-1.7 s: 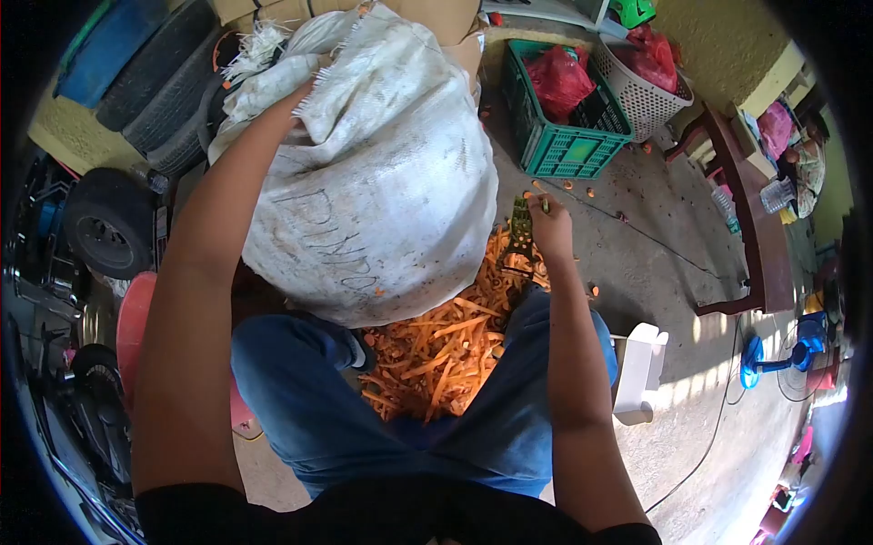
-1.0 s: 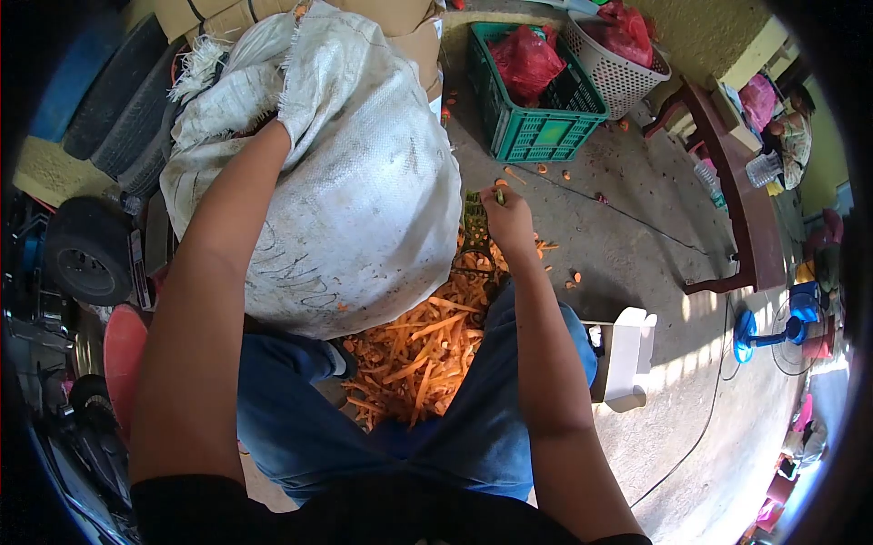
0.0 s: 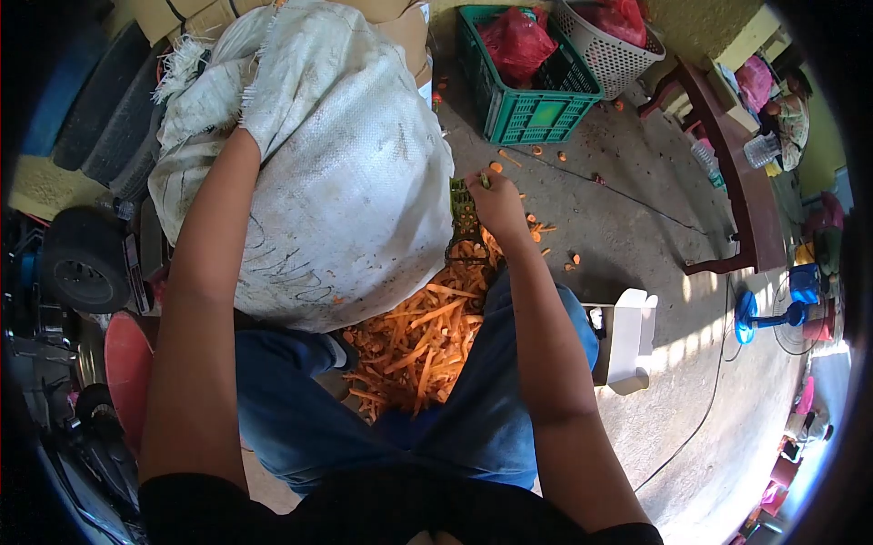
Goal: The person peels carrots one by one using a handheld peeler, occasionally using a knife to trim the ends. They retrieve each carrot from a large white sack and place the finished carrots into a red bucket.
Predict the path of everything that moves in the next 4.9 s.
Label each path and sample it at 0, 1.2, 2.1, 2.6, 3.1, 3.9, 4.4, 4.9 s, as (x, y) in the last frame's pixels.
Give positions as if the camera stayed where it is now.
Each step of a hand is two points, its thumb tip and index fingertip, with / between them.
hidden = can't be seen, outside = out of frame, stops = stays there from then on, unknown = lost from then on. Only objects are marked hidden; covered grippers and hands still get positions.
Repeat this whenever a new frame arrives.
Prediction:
large carrot: hidden hidden (174, 105) (106, 336) (297, 386) (352, 365) (356, 399) (353, 355)
green handheld peeler: (464, 218) (476, 209) (468, 209) (459, 215) (447, 258) (370, 357) (401, 316) (364, 350)
small knife: (484, 178) (501, 170) (490, 168) (477, 171) (475, 205) (405, 303) (401, 307) (397, 311)
left hand: (301, 66)/(291, 56) (258, 81)/(256, 78) (149, 116)/(161, 99) (96, 366)/(77, 353) (261, 340)/(298, 334) (341, 338)/(369, 337) (351, 364)/(382, 373) (339, 328)/(363, 329)
right hand: (470, 176)/(477, 180) (487, 167)/(490, 172) (473, 167)/(479, 173) (461, 173)/(465, 175) (444, 222)/(441, 225) (372, 321)/(377, 320) (410, 282)/(421, 290) (369, 313)/(372, 312)

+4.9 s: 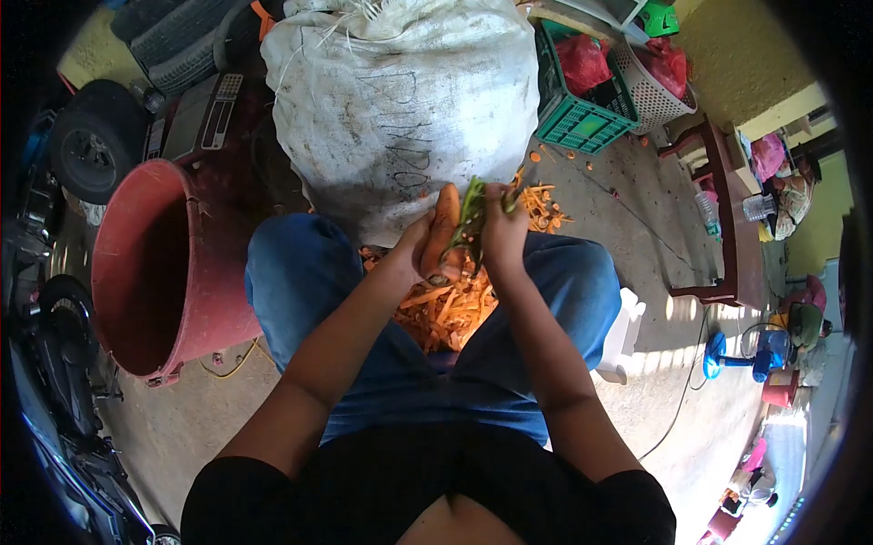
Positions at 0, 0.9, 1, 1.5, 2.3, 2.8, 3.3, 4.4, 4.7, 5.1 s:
large carrot: (442, 234) (441, 235) (445, 260) (452, 248) (447, 249) (449, 241) (454, 266) (458, 248) (445, 254) (470, 261)
green handheld peeler: (468, 222) (461, 228) (450, 232) (529, 196) (456, 225) (511, 201) (510, 189) (524, 198) (445, 231) (558, 187)
small knife: (514, 191) (506, 191) (487, 202) (574, 183) (495, 196) (553, 188) (542, 177) (576, 180) (478, 202) (599, 181)
left hand: (439, 205)/(460, 212) (444, 207)/(466, 218) (443, 212)/(463, 224) (454, 222)/(472, 248) (445, 206)/(464, 220) (447, 214)/(466, 235) (455, 232)/(470, 247) (455, 219)/(469, 232) (443, 216)/(461, 229) (463, 238)/(474, 251)
right hand: (493, 185)/(486, 191) (481, 184)/(480, 188) (472, 190)/(472, 194) (560, 168)/(553, 174) (480, 187)/(482, 192) (539, 171)/(529, 178) (525, 170)/(528, 175) (558, 167)/(550, 169) (464, 191)/(465, 192) (584, 169)/(579, 176)

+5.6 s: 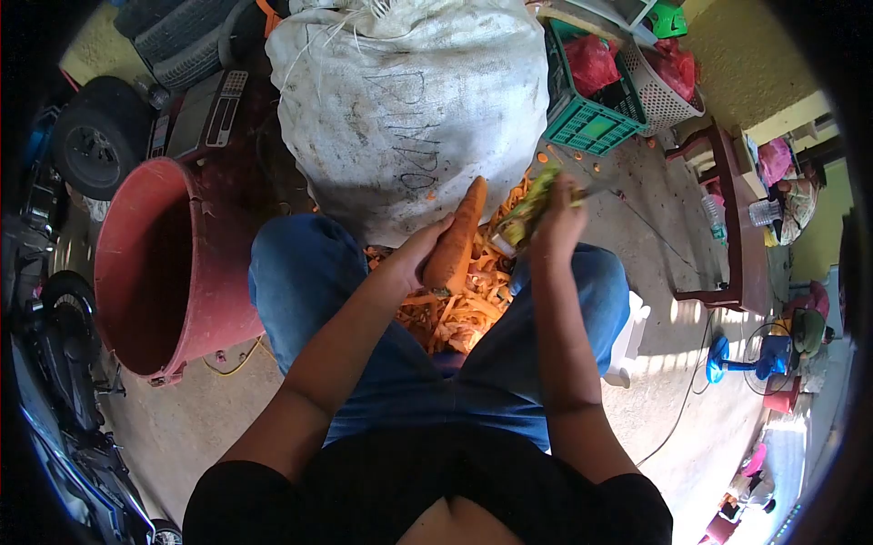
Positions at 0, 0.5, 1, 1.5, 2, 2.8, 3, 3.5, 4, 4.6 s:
large carrot: (457, 240) (456, 249) (464, 238) (461, 248) (463, 229) (474, 248) (466, 246) (453, 246) (473, 250) (438, 215)
green handheld peeler: (525, 211) (460, 231) (532, 205) (460, 229) (543, 196) (484, 213) (472, 213) (460, 221) (573, 187) (510, 201)
small knife: (589, 192) (499, 197) (588, 187) (492, 194) (590, 191) (527, 183) (510, 169) (496, 183) (610, 190) (562, 182)
left hand: (456, 216)/(470, 231) (447, 210)/(468, 225) (456, 219)/(475, 238) (448, 215)/(466, 228) (456, 213)/(466, 232) (457, 236)/(476, 248) (451, 227)/(471, 239) (445, 216)/(464, 230) (458, 228)/(469, 248) (453, 219)/(454, 214)
right hand: (562, 178)/(554, 180) (486, 191)/(487, 195) (569, 174)/(557, 178) (479, 198)/(487, 189) (577, 175)/(565, 178) (510, 175)/(505, 180) (490, 173)/(485, 180) (487, 179)/(485, 184) (605, 176)/(594, 182) (538, 170)/(530, 172)

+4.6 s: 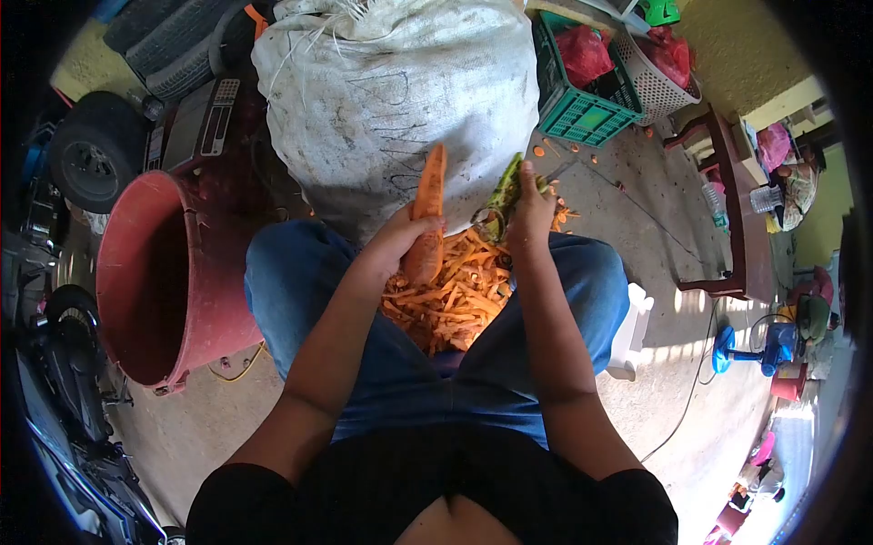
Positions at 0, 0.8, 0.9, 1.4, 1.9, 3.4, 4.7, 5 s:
large carrot: (428, 215) (441, 217) (441, 218) (447, 250) (454, 237) (452, 234) (470, 259) (439, 221)
green handheld peeler: (502, 198) (471, 209) (472, 209) (456, 223) (544, 189) (515, 199) (582, 184) (496, 235)
small knife: (554, 176) (523, 177) (525, 177) (507, 186) (595, 181) (574, 182) (635, 182) (492, 189)
left hand: (443, 219)/(446, 213) (432, 199)/(452, 204) (432, 200)/(453, 207) (443, 208)/(465, 220) (448, 218)/(465, 238) (445, 218)/(464, 237) (464, 240)/(478, 250) (454, 239)/(448, 219)
right hand: (529, 165)/(522, 167) (496, 177)/(481, 183) (501, 175)/(484, 182) (483, 181)/(476, 186) (581, 164)/(563, 168) (549, 165)/(536, 176) (615, 170)/(601, 170) (498, 200)/(498, 194)

